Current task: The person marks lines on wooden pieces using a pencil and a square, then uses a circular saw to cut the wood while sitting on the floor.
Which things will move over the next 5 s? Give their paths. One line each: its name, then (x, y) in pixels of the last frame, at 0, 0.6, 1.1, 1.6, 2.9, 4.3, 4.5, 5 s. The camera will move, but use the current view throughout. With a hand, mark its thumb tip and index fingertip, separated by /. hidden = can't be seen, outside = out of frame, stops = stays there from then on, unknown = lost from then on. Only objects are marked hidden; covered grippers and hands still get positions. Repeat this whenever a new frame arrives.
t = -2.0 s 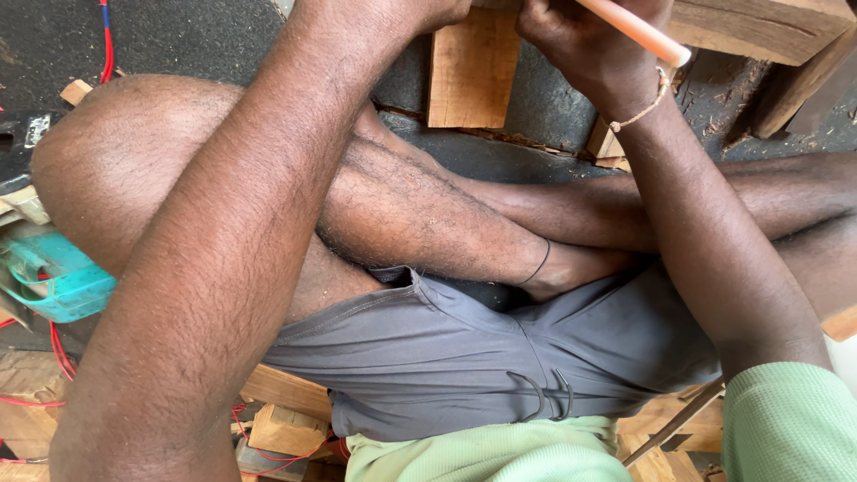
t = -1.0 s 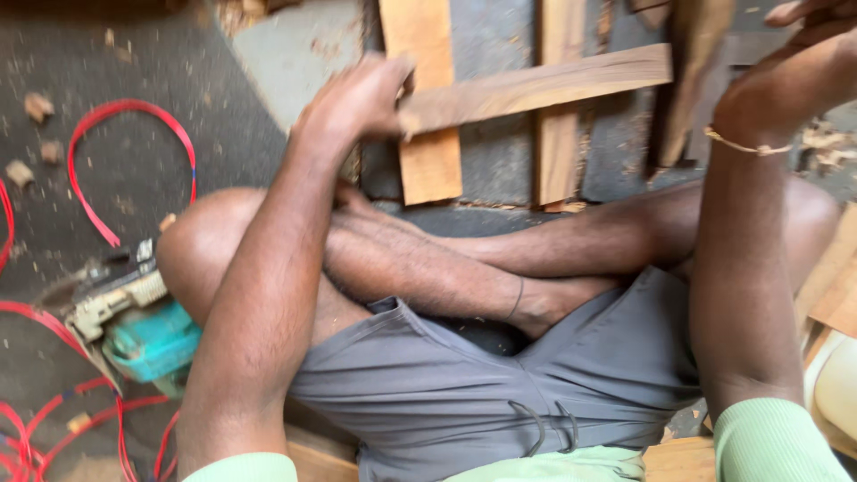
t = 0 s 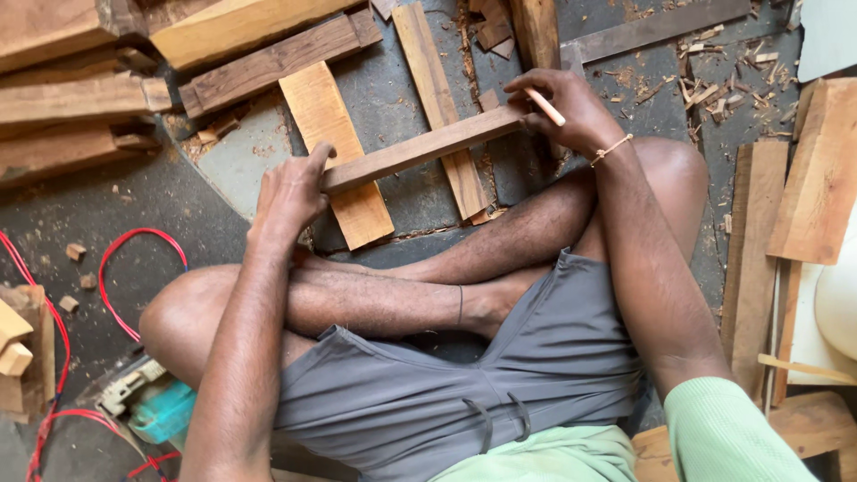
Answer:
dark brown wooden strip: (423, 147) (419, 158) (416, 160) (393, 166) (338, 163) (383, 178) (385, 178) (370, 173)
orange pencil: (544, 106) (540, 123) (529, 119) (496, 151) (353, 167) (562, 89) (590, 75) (598, 105)
left hand: (315, 195)/(326, 153) (331, 211)/(317, 160) (332, 215)/(323, 166) (288, 175)/(296, 132) (277, 137)/(283, 144) (270, 160)/(275, 130) (267, 157)/(274, 129) (234, 128)/(234, 117)
right hand: (526, 125)/(507, 88) (523, 127)/(508, 109) (516, 144)/(502, 112) (494, 182)/(479, 136) (352, 159)/(353, 154) (540, 68)/(559, 43) (560, 68)/(602, 36) (562, 76)/(624, 84)

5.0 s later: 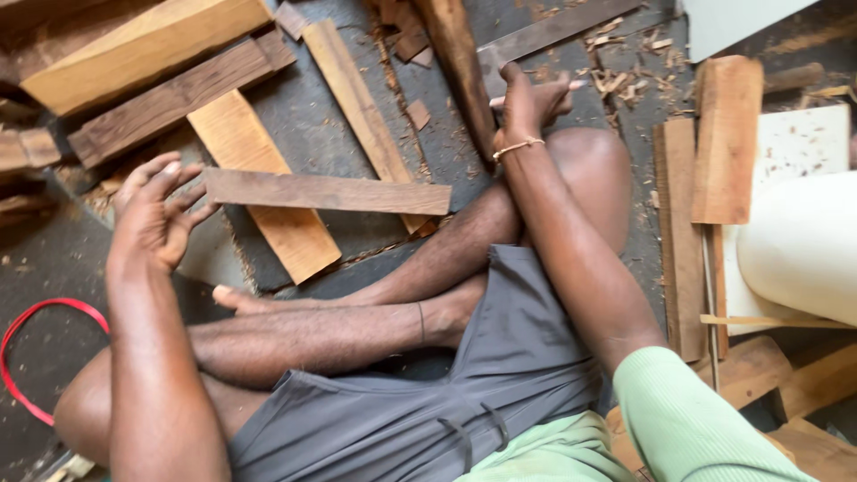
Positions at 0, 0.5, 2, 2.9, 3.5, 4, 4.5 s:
dark brown wooden strip: (328, 193) (335, 180) (313, 175) (333, 163) (318, 167) (311, 179) (295, 184)
orange pencil: (538, 92) (548, 43) (523, 73) (523, 73) (523, 73) (540, 68) (376, 65)
metal try square: (540, 36) (540, 36) (540, 36) (540, 36) (540, 36) (523, 16) (420, 8)
left hand: (177, 169)/(175, 158) (210, 165)/(209, 157) (225, 160)/(231, 168) (221, 161)/(221, 179) (297, 175)/(299, 164) (319, 204)/(296, 158) (387, 214)/(340, 102)
right hand: (500, 69)/(562, 69) (507, 37)/(541, 29) (382, 197)/(357, 157) (420, 75)/(427, 60) (471, 70)/(497, 53) (490, 57)/(508, 46) (422, 104)/(443, 77)

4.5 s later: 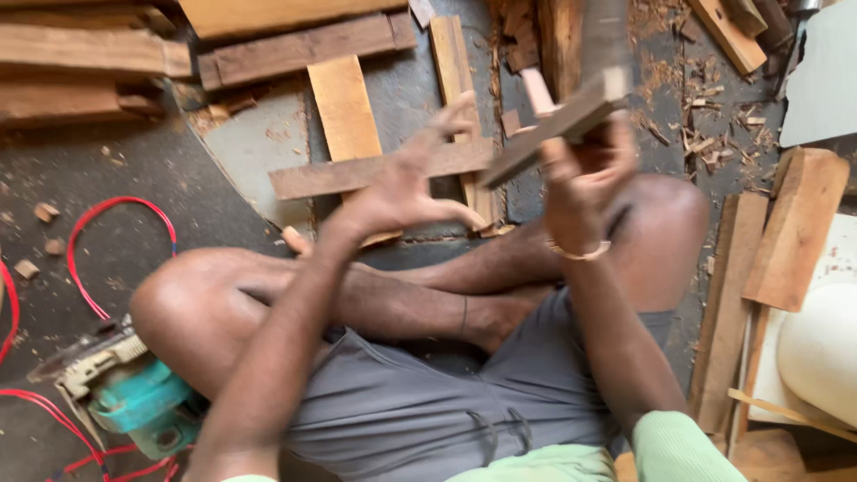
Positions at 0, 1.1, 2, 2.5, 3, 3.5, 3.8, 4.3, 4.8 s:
orange pencil: (540, 96) (523, 129) (503, 147) (500, 150) (500, 150) (587, 121) (558, 130) (516, 160) (492, 172)
metal try square: (603, 60) (453, 114) (460, 114) (459, 115) (458, 117) (457, 118) (454, 121) stops
left hand: (474, 225)/(463, 112) (421, 212)/(449, 162) (406, 185)/(452, 164) (413, 187)/(461, 158) (416, 191)/(460, 162) (420, 190)/(458, 160) (423, 190)/(458, 160) stops
right hand: (545, 137)/(570, 117) (499, 126)/(489, 115) (474, 165)/(473, 141) (476, 166)/(473, 141) (475, 166)/(471, 141) (570, 88)/(575, 70) (565, 98)/(533, 106) (505, 155)/(497, 140) (478, 168)/(475, 156)

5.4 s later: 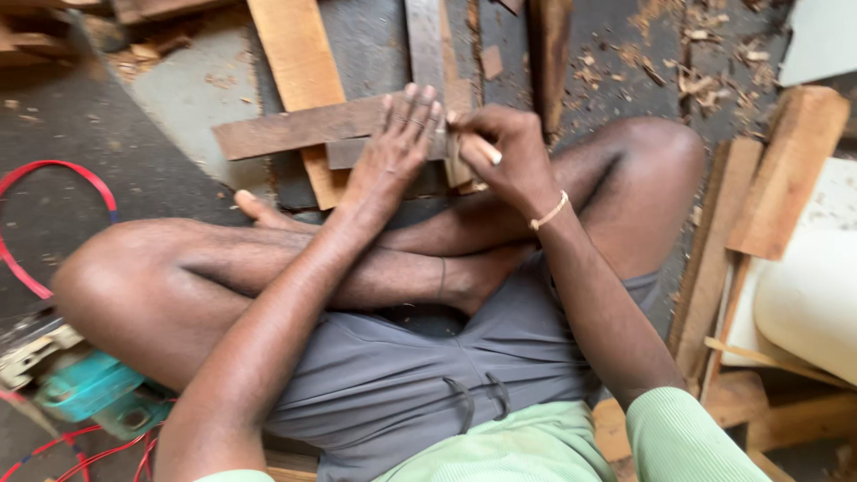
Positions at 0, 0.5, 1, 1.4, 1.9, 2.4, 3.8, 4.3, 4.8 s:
dark brown wooden strip: (343, 120) (343, 120) (399, 117) stops
orange pencil: (475, 142) (513, 80) (514, 73) (433, 160) (413, 131) (414, 138) (388, 124) (374, 135) (315, 111)
metal try square: (426, 56) (430, 56) (271, 71) (333, 99) (298, 117) (310, 121) stops
left hand: (407, 142)/(438, 101) (394, 135)/(437, 106) (300, 151)/(274, 125) (336, 191)/(348, 166) (333, 172)/(318, 166) (331, 168)/(323, 159) stops
right hand: (464, 134)/(459, 118) (468, 111)/(466, 71) (471, 121)/(466, 75) (412, 205)/(391, 169) (408, 173)/(369, 154) (403, 181)/(369, 158) (394, 131)/(376, 111) (356, 136)/(346, 129) (296, 122)/(287, 115)

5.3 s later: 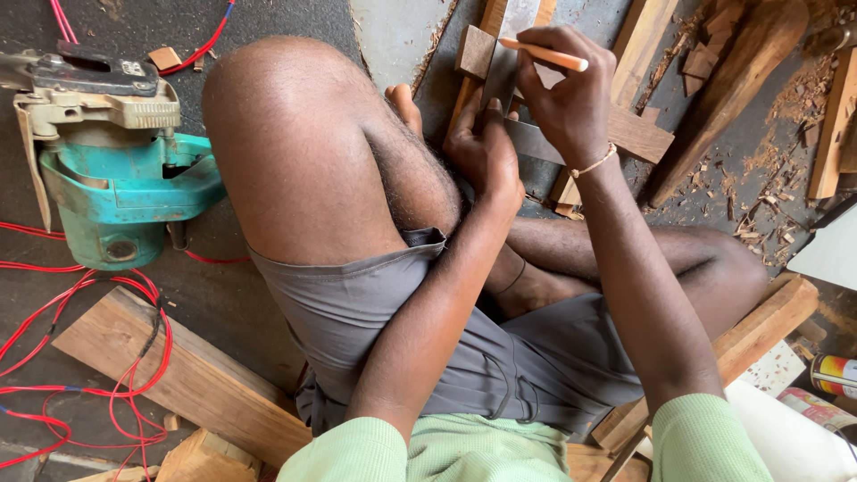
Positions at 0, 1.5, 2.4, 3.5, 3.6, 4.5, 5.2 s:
orange pencil: (542, 54) (537, 67) (537, 68) (543, 58) (546, 61) (523, 57) (524, 47)
metal try square: (506, 56) (501, 62) (503, 66) (490, 64) (490, 64) (478, 67) (480, 69)
left hand: (492, 99)/(483, 83) (494, 103)/(485, 88) (497, 102)/(488, 88) (481, 109)/(477, 95) stops
right hand: (522, 46)/(522, 36) (515, 62)/(517, 45) (517, 63)/(517, 51) (513, 49)/(514, 32) (510, 51)/(510, 36) (488, 45)/(491, 33) (491, 44)/(489, 28)

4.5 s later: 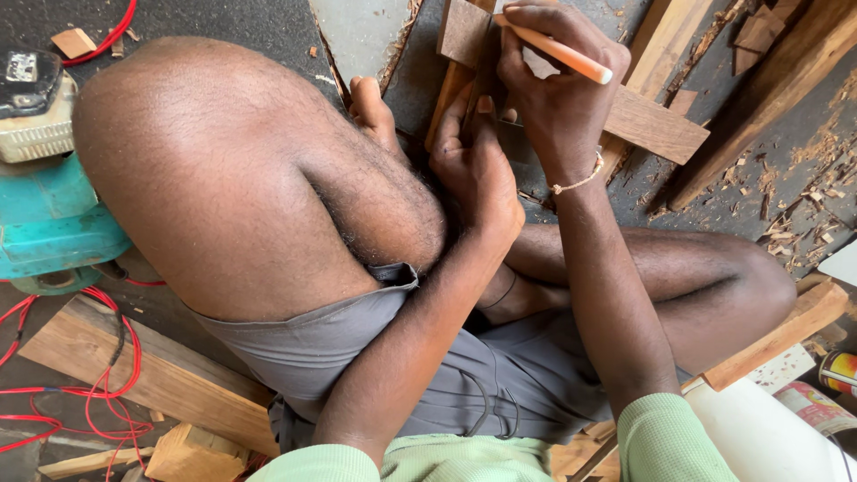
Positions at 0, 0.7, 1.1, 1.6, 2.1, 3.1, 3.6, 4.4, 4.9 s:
orange pencil: (552, 47) (553, 33) (553, 32) (560, 33) (558, 33) (561, 22) stops
metal try square: (493, 47) (494, 49) (492, 50) (492, 55) (494, 53) outside stops

